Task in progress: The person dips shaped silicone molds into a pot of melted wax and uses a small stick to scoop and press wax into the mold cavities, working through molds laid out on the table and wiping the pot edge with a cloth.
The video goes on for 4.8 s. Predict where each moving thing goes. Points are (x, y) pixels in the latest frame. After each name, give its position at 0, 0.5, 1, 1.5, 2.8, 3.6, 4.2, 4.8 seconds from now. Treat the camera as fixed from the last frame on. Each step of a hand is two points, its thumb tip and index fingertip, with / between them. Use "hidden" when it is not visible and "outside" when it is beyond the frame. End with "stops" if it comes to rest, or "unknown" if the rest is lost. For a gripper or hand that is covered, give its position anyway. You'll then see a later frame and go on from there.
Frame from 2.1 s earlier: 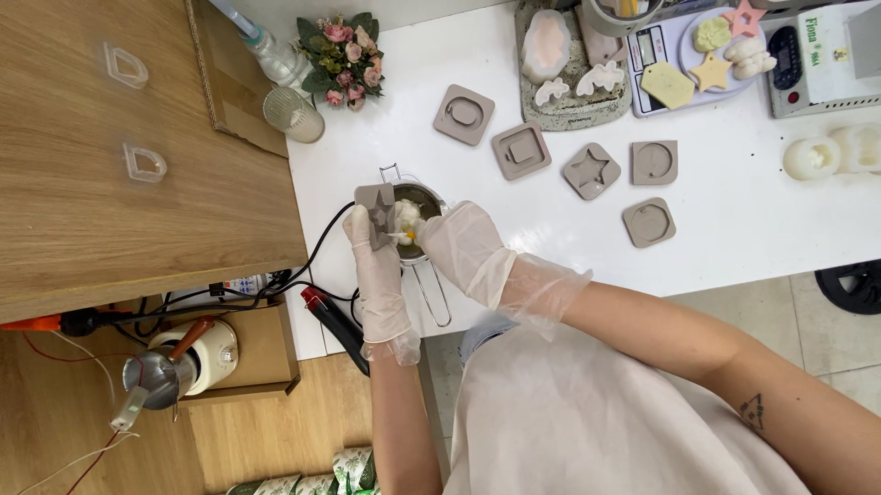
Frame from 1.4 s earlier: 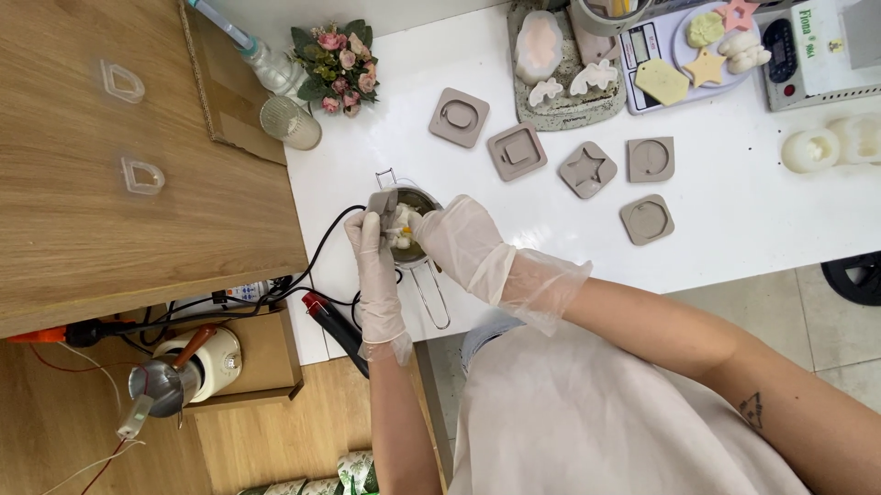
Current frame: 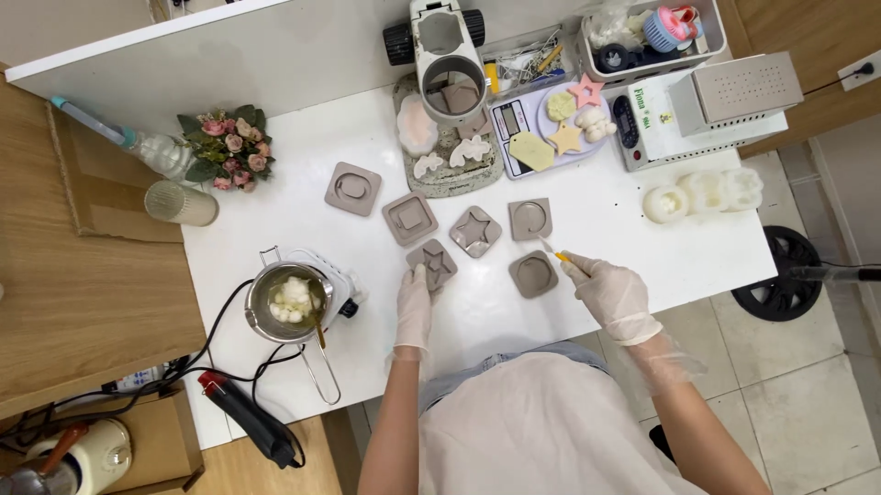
gray star silicone mold: (432, 264) (422, 281) stops
gray star silicone mold: (475, 231) (475, 231) (475, 231) (475, 231) (304, 319) (320, 302) (306, 302) (303, 306)
yellow-handled scraping tool: (559, 254) (504, 246) (462, 222) (497, 238) (268, 334) (273, 309) (253, 301) (240, 318)
left hand: (420, 267)/(426, 267) (507, 287)/(468, 300) unknown
right hand: (564, 266)/(570, 257) (503, 254)/(510, 246) (482, 243)/(488, 236) (490, 255)/(497, 250) (261, 355)/(276, 357) (286, 326)/(286, 303) (260, 318)/(261, 294) (304, 320)/(252, 294)

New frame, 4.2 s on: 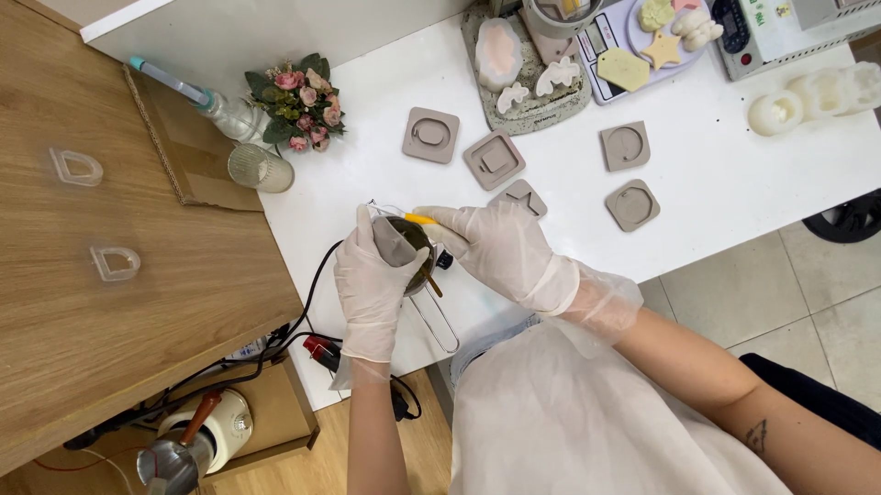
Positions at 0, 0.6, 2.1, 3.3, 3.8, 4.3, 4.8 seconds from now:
gray star silicone mold: (394, 242) (391, 247) (363, 267) (366, 273) (511, 265) (573, 182) (581, 169)
yellow-handled scraping tool: (417, 219) (394, 243) (416, 205) (436, 265) (627, 224) (782, 168) (731, 133)
left hand: (425, 243)/(388, 226) (418, 257)/(349, 215) (336, 259)/(358, 227) (328, 260)/(353, 241) (490, 247)/(500, 246) (571, 187)/(576, 176) (583, 207)/(595, 217)
right hand: (430, 235)/(421, 212) (457, 239)/(404, 216) (438, 224)/(416, 197) (467, 275)/(441, 253) (623, 242)/(616, 228) (760, 194)/(750, 190) (716, 158)/(703, 170)

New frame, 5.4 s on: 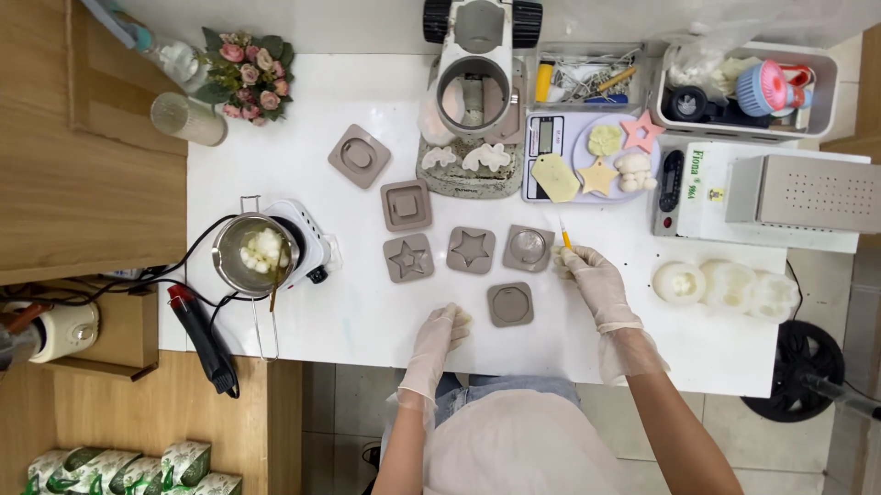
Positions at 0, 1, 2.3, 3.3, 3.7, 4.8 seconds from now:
yellow-handled scraping tool: (566, 239) (575, 77) (531, 97) stops
gold stirring spoon: (274, 289) (274, 289) (274, 289) (256, 276) (240, 233) (261, 267)
left hand: (451, 306)/(461, 312) (372, 356)/(375, 354) outside (221, 339)/(244, 328) (260, 306)/(294, 311) (243, 313)/(278, 317)
right hand: (565, 253)/(560, 253) (588, 83)/(592, 74) (301, 371)/(273, 357) (218, 300)/(226, 286) (198, 243)/(207, 234) (226, 276)/(240, 280)

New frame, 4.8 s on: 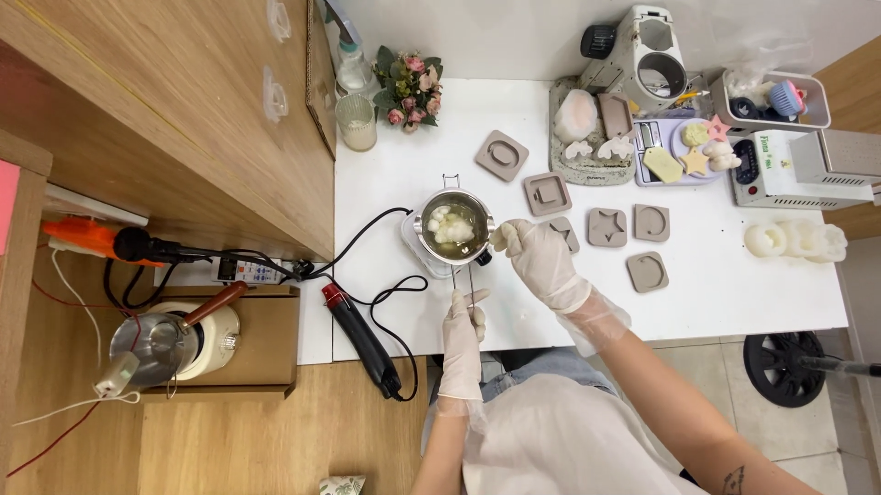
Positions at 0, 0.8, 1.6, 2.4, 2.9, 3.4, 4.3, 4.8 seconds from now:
gold stirring spoon: (482, 242) (484, 239) (485, 236) (474, 233) (473, 232) (468, 228) (475, 228) (471, 221)
right hand: (506, 227)/(499, 239) (507, 228)/(503, 237) (503, 220)/(502, 232) (487, 220)/(484, 228) (487, 217)/(487, 226) (475, 209)/(474, 227) (479, 204)/(475, 223) (480, 203)/(473, 218)

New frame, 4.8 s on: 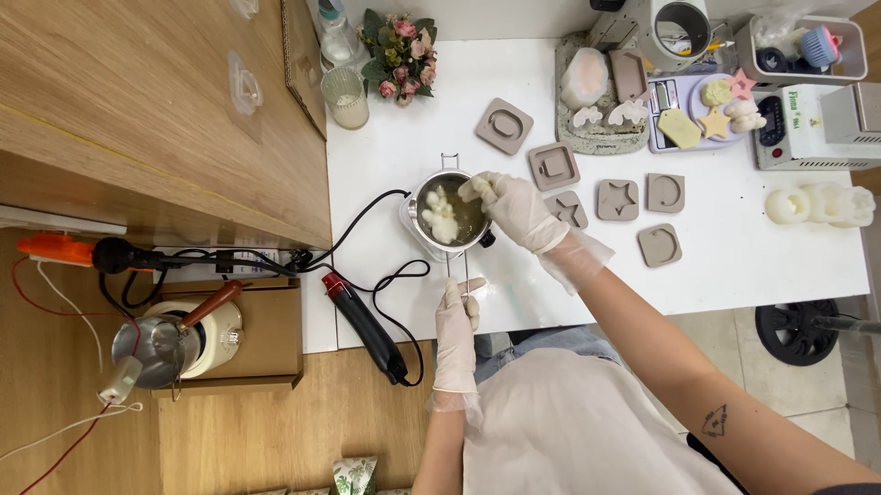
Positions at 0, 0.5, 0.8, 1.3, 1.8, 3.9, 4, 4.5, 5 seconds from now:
yellow-handled scraping tool: (716, 45) (716, 45) (716, 45) (716, 45) (716, 45) (716, 45) (716, 45) (716, 45) (690, 54)
gold stirring spoon: (467, 199) (470, 200) (478, 200) (470, 201) (476, 207) (492, 211) stops
long rectangular silicone mold: (628, 76) (628, 76) (628, 76) (628, 76) (628, 76) (758, 50) (800, 67) (834, 122) (745, 198)
right hand: (476, 181)/(469, 196) (483, 179)/(475, 197) (486, 185)/(478, 194) (482, 185)/(474, 199) (493, 213)/(488, 202) (757, 70)/(751, 82) (796, 89)/(787, 101) (807, 161)/(793, 171) (738, 40)/(733, 46)

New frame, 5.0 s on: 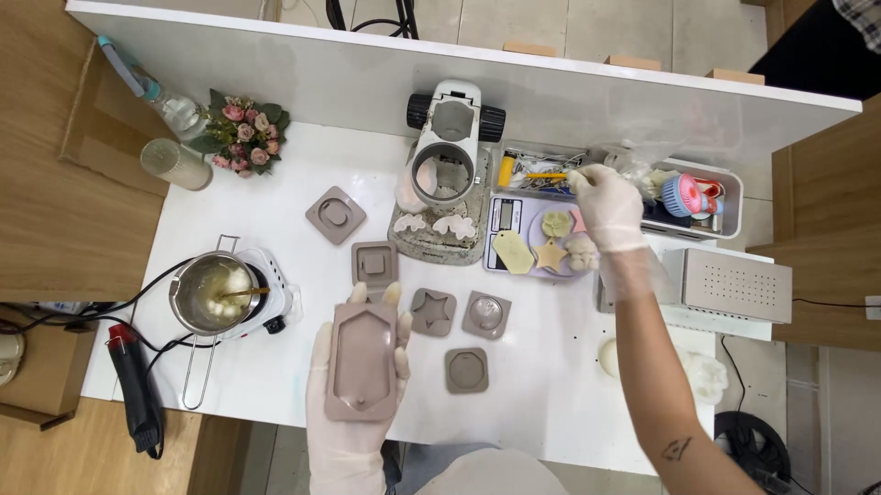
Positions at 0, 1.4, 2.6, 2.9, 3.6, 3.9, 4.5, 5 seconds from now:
yellow-handled scraping tool: (548, 175) (503, 294) (189, 344) (188, 344) (203, 323) (204, 314) stops
long rectangular silicone mold: (362, 360) (281, 415) (167, 339) (172, 334) (189, 313) stops
left hand: (328, 327)/(360, 287) (239, 395)/(269, 348) (149, 310)/(181, 281) (155, 304)/(187, 276) (169, 283)/(202, 260) stops
right hand: (570, 175)/(577, 179) (502, 312)/(493, 311) (176, 373)/(155, 337) (183, 375)/(154, 334) (213, 344)/(183, 306) (214, 338)/(186, 299) (215, 340)/(192, 297) (210, 341)/(195, 298)

